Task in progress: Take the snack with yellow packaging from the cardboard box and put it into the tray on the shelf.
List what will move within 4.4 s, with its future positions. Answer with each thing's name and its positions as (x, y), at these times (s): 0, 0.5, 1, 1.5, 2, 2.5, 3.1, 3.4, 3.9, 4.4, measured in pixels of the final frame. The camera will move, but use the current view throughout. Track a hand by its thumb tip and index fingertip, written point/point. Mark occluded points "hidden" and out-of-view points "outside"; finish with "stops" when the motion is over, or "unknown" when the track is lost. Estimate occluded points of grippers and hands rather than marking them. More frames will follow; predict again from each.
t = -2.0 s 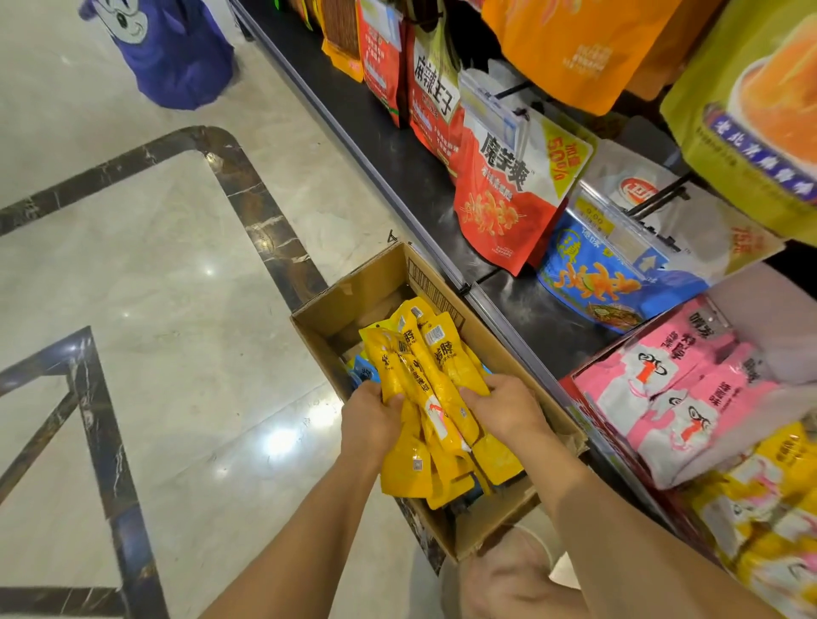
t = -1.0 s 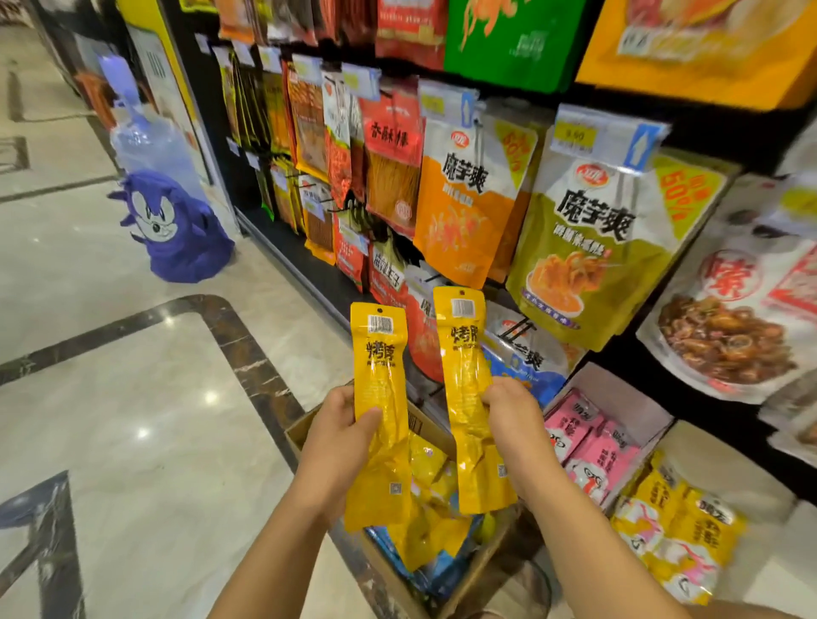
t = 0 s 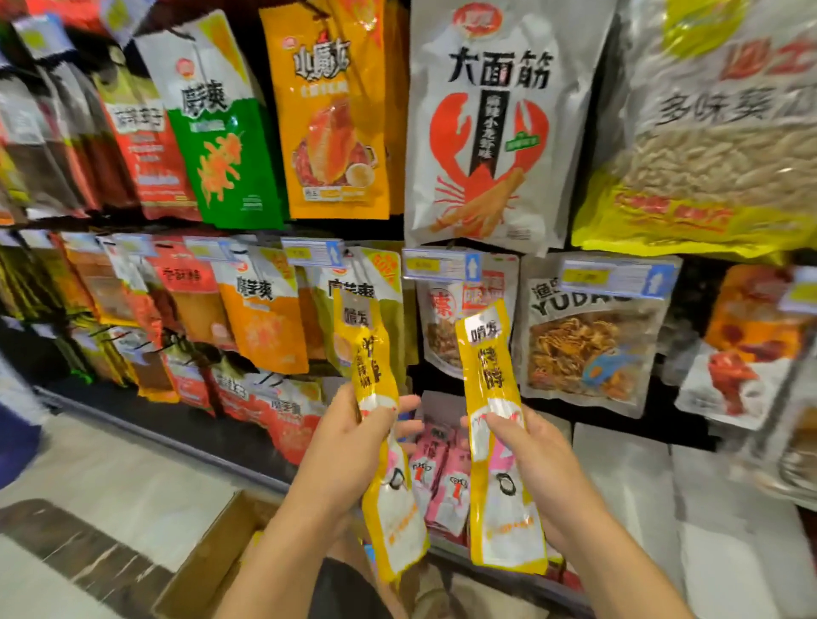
yellow snack packet: (380, 437) (461, 493) (523, 493) (539, 500) stops
yellow snack packet: (498, 434) (577, 517) (622, 523) (619, 513) (608, 513) (539, 494) (498, 492) (498, 487) (496, 501) (496, 501)
left hand: (391, 407)/(397, 387) (476, 480)/(475, 465) (533, 482)/(525, 488) (541, 496)/(531, 487) (542, 491)/(520, 480) (476, 483)/(476, 477) (476, 484)/(473, 478) (479, 487)/(472, 479) (488, 469)/(473, 449) (361, 421)/(346, 387)
right hand: (485, 416)/(469, 412) (569, 501)/(561, 495) (623, 507)/(618, 505) (621, 498)/(616, 495) (609, 499)/(606, 495) (539, 484)/(537, 480) (496, 474)/(515, 479) (501, 474)/(523, 470) (515, 468)/(530, 443) (392, 425)/(409, 381)

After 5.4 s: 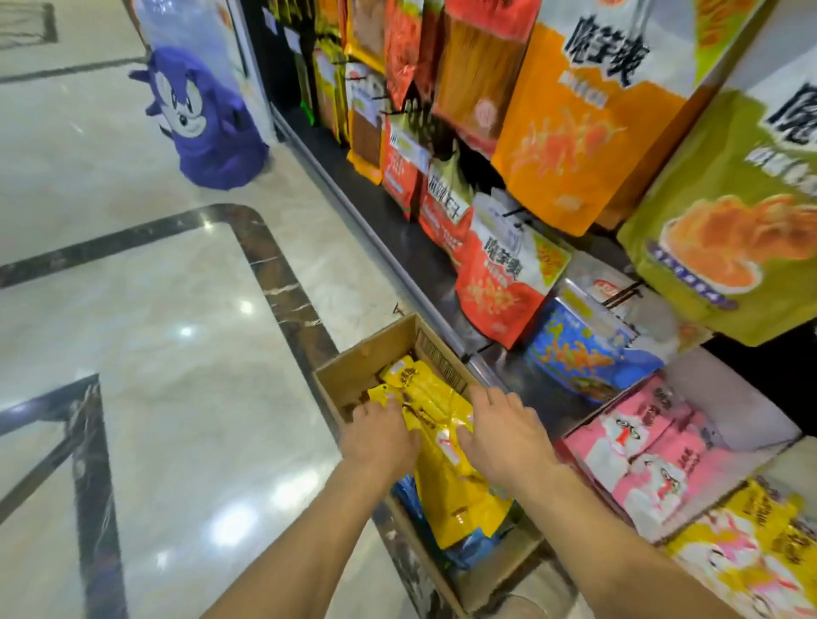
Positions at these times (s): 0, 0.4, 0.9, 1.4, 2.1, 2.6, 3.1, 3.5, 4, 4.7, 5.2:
yellow snack packet: (428, 466) (428, 466) (428, 466) (423, 474) (420, 446) (467, 422) outside outside outside outside (784, 578)
yellow snack packet: (447, 440) (447, 440) (447, 440) (463, 467) (483, 420) (639, 412) hidden hidden outside outside outside
left hand: (416, 428)/(392, 403) (433, 450)/(395, 425) (428, 449)/(406, 431) (417, 464)/(419, 454) (422, 410)/(406, 405) (524, 401)/(476, 366) outside unknown
right hand: (455, 423)/(474, 387) (454, 463)/(467, 430) (458, 463)/(462, 436) (466, 494)/(473, 458) (483, 428)/(492, 422) (597, 407)/(625, 404) unknown

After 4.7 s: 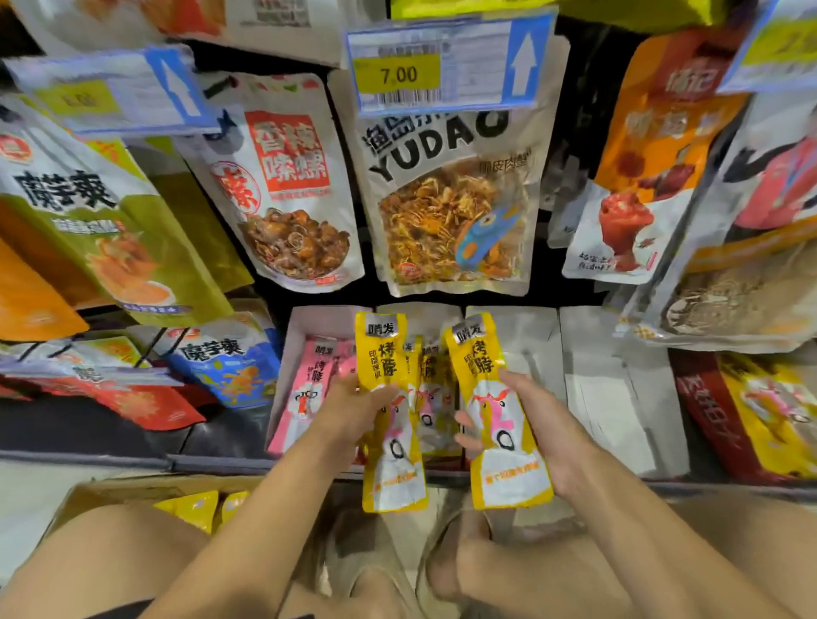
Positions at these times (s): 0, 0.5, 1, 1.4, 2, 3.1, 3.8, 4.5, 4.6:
yellow snack packet: (389, 411) (418, 394) (440, 401) stops
yellow snack packet: (497, 411) (500, 398) (508, 399) (476, 406) (400, 389) (389, 400) stops
left hand: (399, 388)/(397, 389) (421, 387)/(403, 380) (429, 394)/(429, 397) (397, 379)/(388, 366) (366, 408)/(368, 403) (305, 389)/(290, 363) outside (93, 594)/(66, 589) (113, 593)/(87, 596)
right hand: (489, 377)/(467, 391) (492, 389)/(485, 381) (499, 389)/(493, 382) (465, 399)/(462, 389) (390, 386)/(413, 376) (366, 389)/(384, 350) outside/(25, 379) (128, 551)/(127, 509) (139, 555)/(133, 514)

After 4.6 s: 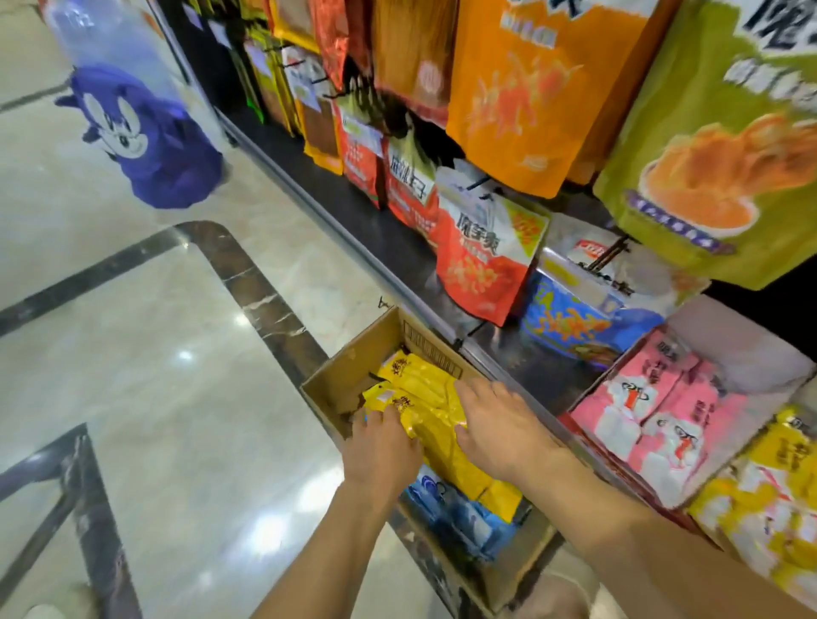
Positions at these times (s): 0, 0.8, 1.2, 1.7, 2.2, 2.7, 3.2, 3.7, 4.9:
yellow snack packet: (428, 440) (428, 440) (416, 450) (406, 454) (407, 465) (402, 450) (599, 432) outside outside
yellow snack packet: (453, 415) (453, 415) (457, 428) (464, 434) (485, 429) (512, 416) hidden hidden outside
left hand: (418, 432)/(393, 411) (437, 416)/(387, 410) (431, 430)/(386, 414) (422, 432)/(411, 418) (422, 439)/(409, 421) (414, 401)/(405, 403) (612, 395)/(556, 275) unknown
right hand: (455, 425)/(458, 382) (448, 430)/(460, 389) (474, 426)/(469, 401) (510, 449)/(487, 416) (491, 430)/(507, 418) (529, 423)/(536, 421) outside unknown

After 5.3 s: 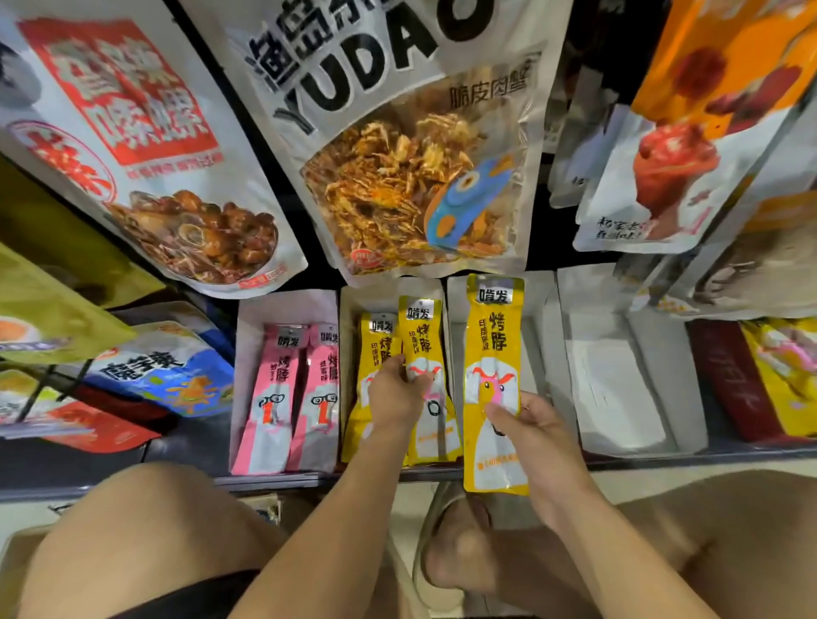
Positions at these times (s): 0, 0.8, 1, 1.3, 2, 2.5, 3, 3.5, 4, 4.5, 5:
yellow snack packet: (494, 383) (408, 385) (382, 385) (371, 388) stops
yellow snack packet: hidden hidden hidden hidden hidden hidden (136, 587) (136, 587) (136, 587) (136, 587) (104, 604)
yellow snack packet: hidden hidden hidden hidden hidden hidden (180, 606) (180, 606) (180, 606) (180, 606) (149, 618)
left hand: (431, 370)/(409, 363) (340, 400)/(338, 395) (340, 399)/(341, 395) (341, 398)/(343, 396) (334, 412)/(314, 392) (41, 566)/(8, 506) outside outside (82, 614)/outside (143, 559)/(89, 601) (109, 601)/(74, 616)
right hand: (489, 404)/(489, 396) (401, 401)/(402, 398) (374, 390)/(383, 387) (359, 393)/(384, 387) (357, 413)/(379, 383) (148, 535)/(174, 421) outside outside outside/(132, 578) outside/(166, 582) outside/(168, 587)

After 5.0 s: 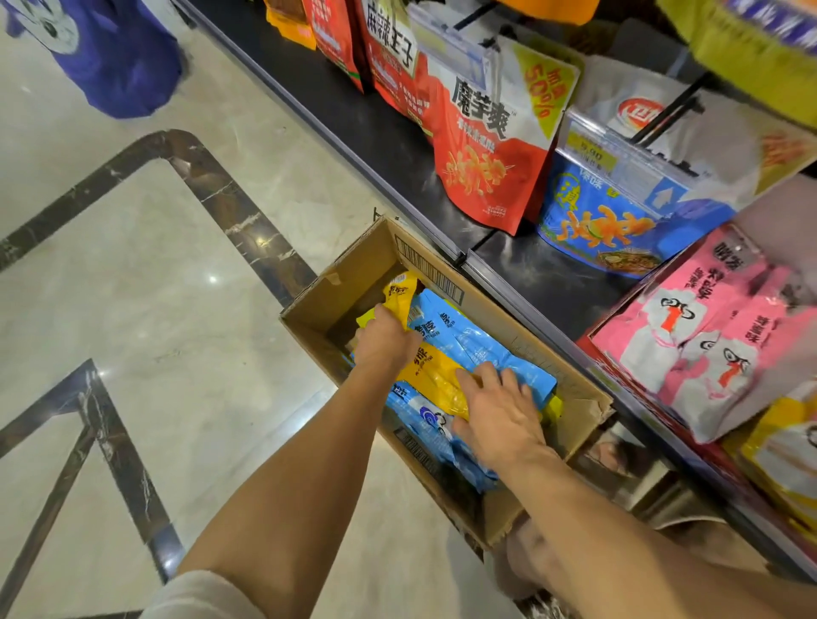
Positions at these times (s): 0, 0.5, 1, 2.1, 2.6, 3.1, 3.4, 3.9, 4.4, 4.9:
yellow snack packet: (398, 325) (355, 334) (259, 328) outside outside outside outside outside stops
yellow snack packet: (437, 376) (459, 360) (491, 342) outside outside outside outside outside outside outside
left hand: (412, 332)/(380, 315) (361, 331)/(358, 332) (272, 406)/(292, 351) outside outside outside outside outside (787, 405)/(772, 407) (767, 406)/(767, 409)
right hand: (449, 413)/(459, 368) (457, 384)/(461, 359) (503, 383)/(461, 346) outside outside outside outside outside outside outside

